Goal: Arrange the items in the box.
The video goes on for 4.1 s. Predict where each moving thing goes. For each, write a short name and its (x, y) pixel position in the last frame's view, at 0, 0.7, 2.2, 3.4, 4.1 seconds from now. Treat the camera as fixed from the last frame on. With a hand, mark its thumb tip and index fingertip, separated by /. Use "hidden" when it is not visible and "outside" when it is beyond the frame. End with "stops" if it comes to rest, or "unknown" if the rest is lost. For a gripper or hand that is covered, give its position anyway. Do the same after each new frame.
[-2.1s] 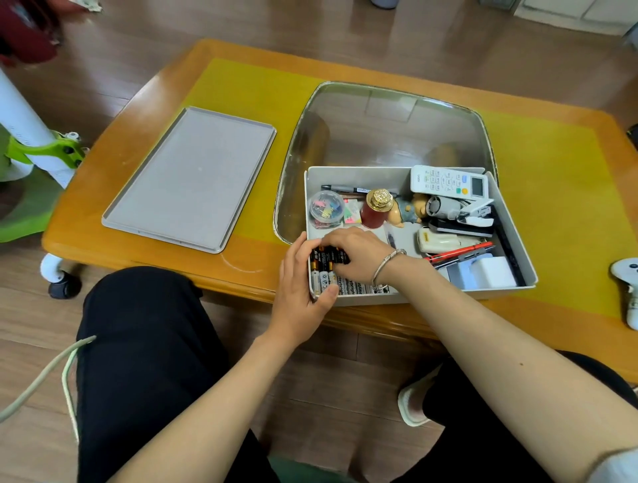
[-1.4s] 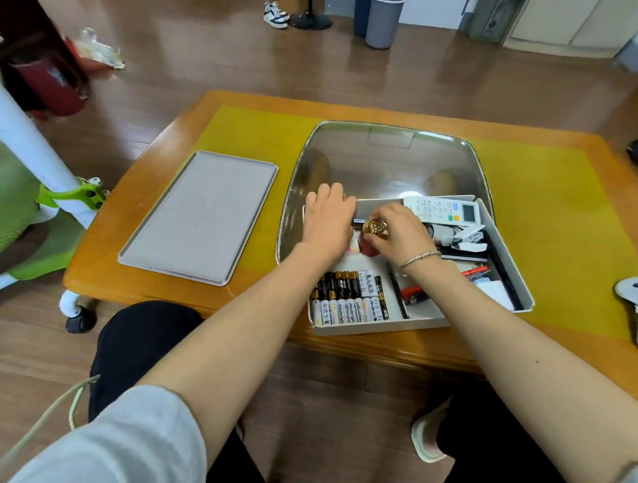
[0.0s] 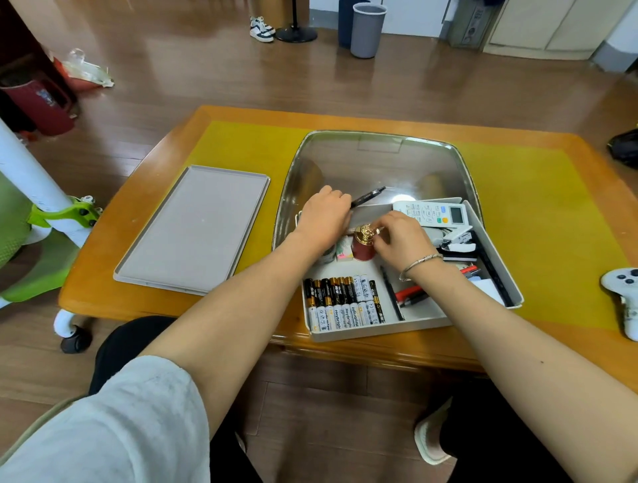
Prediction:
dark gray click pen: (359, 200) (345, 188) (339, 270) (346, 273) (344, 274)
left hand: (350, 207)/(344, 202) (363, 188)/(344, 194) (374, 302)/(341, 281) (366, 292)/(344, 263) (364, 294)/(345, 263)
right hand: (377, 235)/(373, 229) (353, 222)/(360, 212) (368, 267)/(364, 259) (388, 269)/(375, 262) (370, 267)/(364, 264)

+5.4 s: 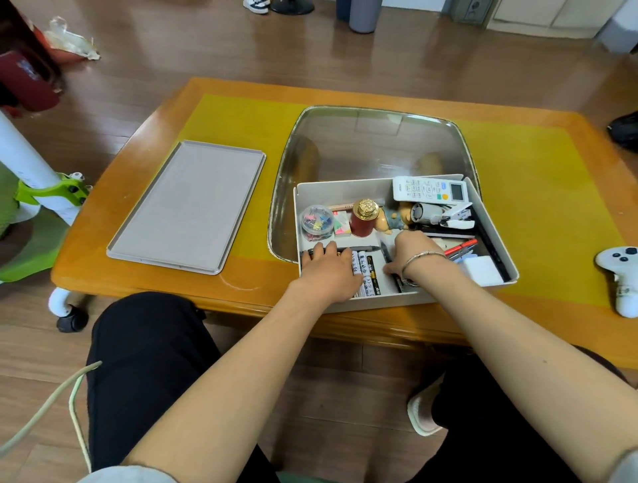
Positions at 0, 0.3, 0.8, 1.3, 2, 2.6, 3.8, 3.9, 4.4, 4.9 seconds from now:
black pen with clear tip: (392, 267) (398, 248) (376, 280) (367, 289) hidden hidden hidden hidden hidden hidden
dark gray click pen: hidden hidden (419, 275) (413, 279) (383, 240) (349, 232) (328, 242) (328, 241) (328, 243) (342, 242)
left hand: (362, 271)/(348, 243) (361, 271)/(347, 244) (338, 266)/(354, 228) (351, 270)/(362, 267) (366, 248)/(365, 230) (320, 251)/(293, 217) (356, 272)/(353, 261) (349, 272)/(344, 253) (342, 268)/(328, 240) (341, 269)/(335, 237)
right hand: (383, 267)/(397, 256) (395, 249)/(404, 255) (410, 266)/(411, 257) (411, 277)/(410, 263) (371, 248)/(370, 233) (370, 241)/(370, 232) (364, 239)/(355, 239) (366, 240)/(356, 239) (359, 242)/(346, 241) (373, 247)/(369, 246)

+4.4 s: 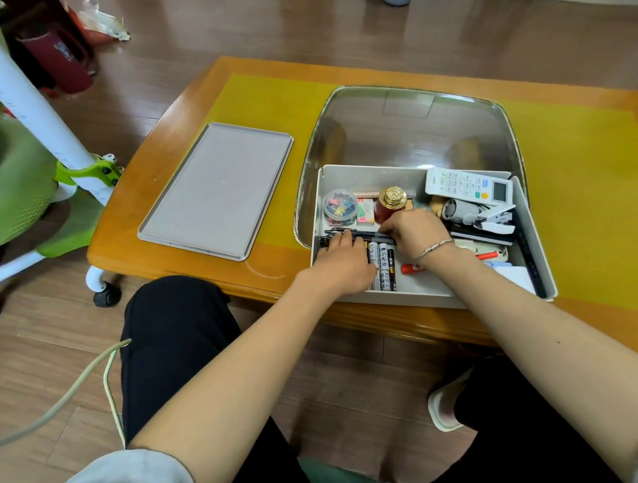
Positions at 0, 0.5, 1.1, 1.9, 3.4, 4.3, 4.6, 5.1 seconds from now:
dark gray click pen: (359, 234) (374, 234) stops
black capped pen: (529, 261) (529, 261) (529, 261) (529, 261) (471, 262) (388, 285) stops
left hand: (371, 261)/(356, 230) (370, 261)/(365, 227) (367, 262)/(364, 225) (368, 255)/(363, 227) (396, 285)/(401, 289) (360, 234)/(370, 232) (366, 238)/(379, 231) (357, 221)/(359, 207)
right hand: (390, 233)/(375, 232) (405, 239)/(401, 238) (398, 285)/(393, 259) (532, 225)/(529, 222) (464, 263)/(454, 255) (408, 247)/(406, 230) (403, 242)/(401, 236) (418, 227)/(416, 222)

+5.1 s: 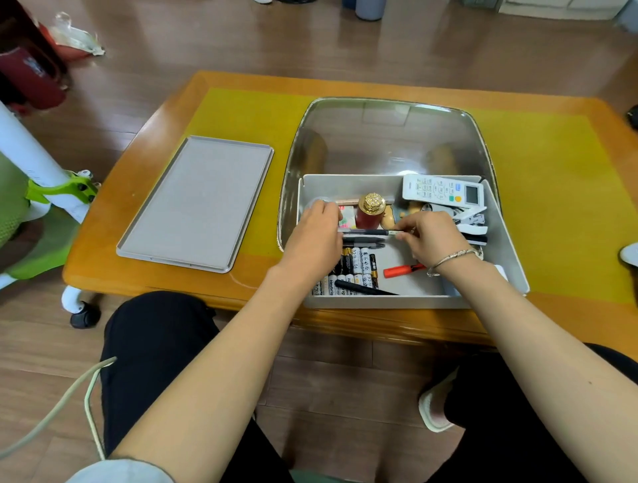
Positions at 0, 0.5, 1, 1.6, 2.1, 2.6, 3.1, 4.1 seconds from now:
black pen with clear tip: (361, 232) (343, 233) stops
black capped pen: (365, 289) (365, 289) (365, 289) (365, 289) (370, 289) (380, 255) (383, 223) (343, 235)
left hand: (338, 228)/(340, 214) (367, 264)/(345, 242) (361, 260)/(338, 230) (356, 265)/(338, 230) (355, 263)/(338, 229) (358, 231)/(358, 235) (355, 249)/(358, 236) (373, 260)/(350, 237)
right hand: (398, 232)/(396, 226) (370, 229)/(371, 227) (393, 230)/(379, 227) (393, 234)/(378, 233) (384, 293)/(385, 289) (385, 264)/(382, 258) (371, 239)/(370, 228) (370, 229)/(374, 226)

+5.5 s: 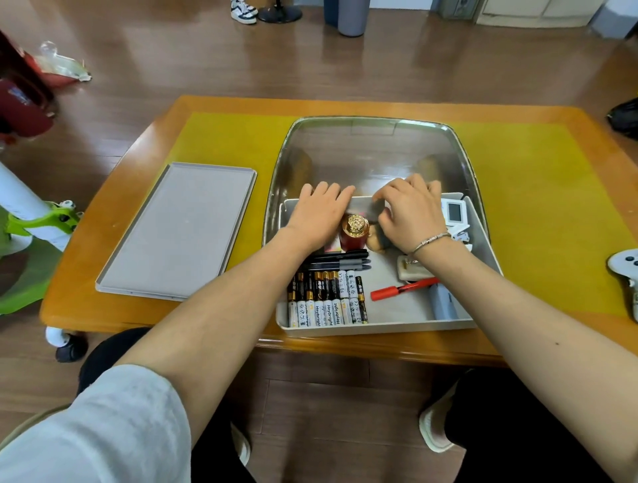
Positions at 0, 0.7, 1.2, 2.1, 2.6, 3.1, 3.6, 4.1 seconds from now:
pink pen: hidden (306, 191) (313, 234) (313, 272) (302, 288) stops
red pen: (410, 287) (410, 287) (410, 287) (410, 287) (410, 287) (385, 303) (388, 237) (356, 272)
left hand: (331, 217)/(347, 181) (286, 201)/(283, 172) (298, 229)/(305, 196) (356, 293)/(331, 269) (357, 287)/(330, 263) (351, 286)/(331, 262) (349, 288)/(326, 260) (339, 270)/(338, 265)
right hand: (387, 207)/(378, 201) (345, 240)/(353, 214) (352, 224)/(348, 210) (351, 260)/(349, 250) (367, 258)/(366, 253) (386, 292)/(378, 285) (386, 237)/(394, 232) (370, 264)/(374, 252)

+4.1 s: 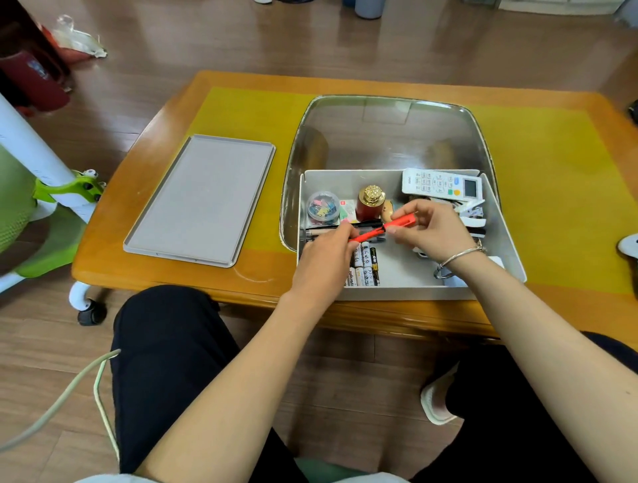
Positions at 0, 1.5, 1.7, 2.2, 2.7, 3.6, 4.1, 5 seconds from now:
red pen: (379, 230) (344, 236) (344, 237) (344, 237) (379, 231) stops
white remote control: (442, 185) (442, 185) (442, 185) (442, 185) (442, 185) (442, 185) (456, 181) (422, 160)
left hand: (357, 237)/(356, 233) (382, 261)/(346, 238) (381, 261)/(345, 239) (382, 262)/(349, 239) (355, 240)/(349, 213) (327, 213)/(315, 167) (423, 168)/(399, 164) (384, 168)/(376, 174)
right hand: (388, 232)/(392, 221) (372, 237)/(377, 233) (368, 240)/(371, 223) (365, 234)/(367, 223) (412, 227)/(406, 221) (477, 235)/(477, 211) (472, 219)/(470, 195) (481, 200)/(500, 178)

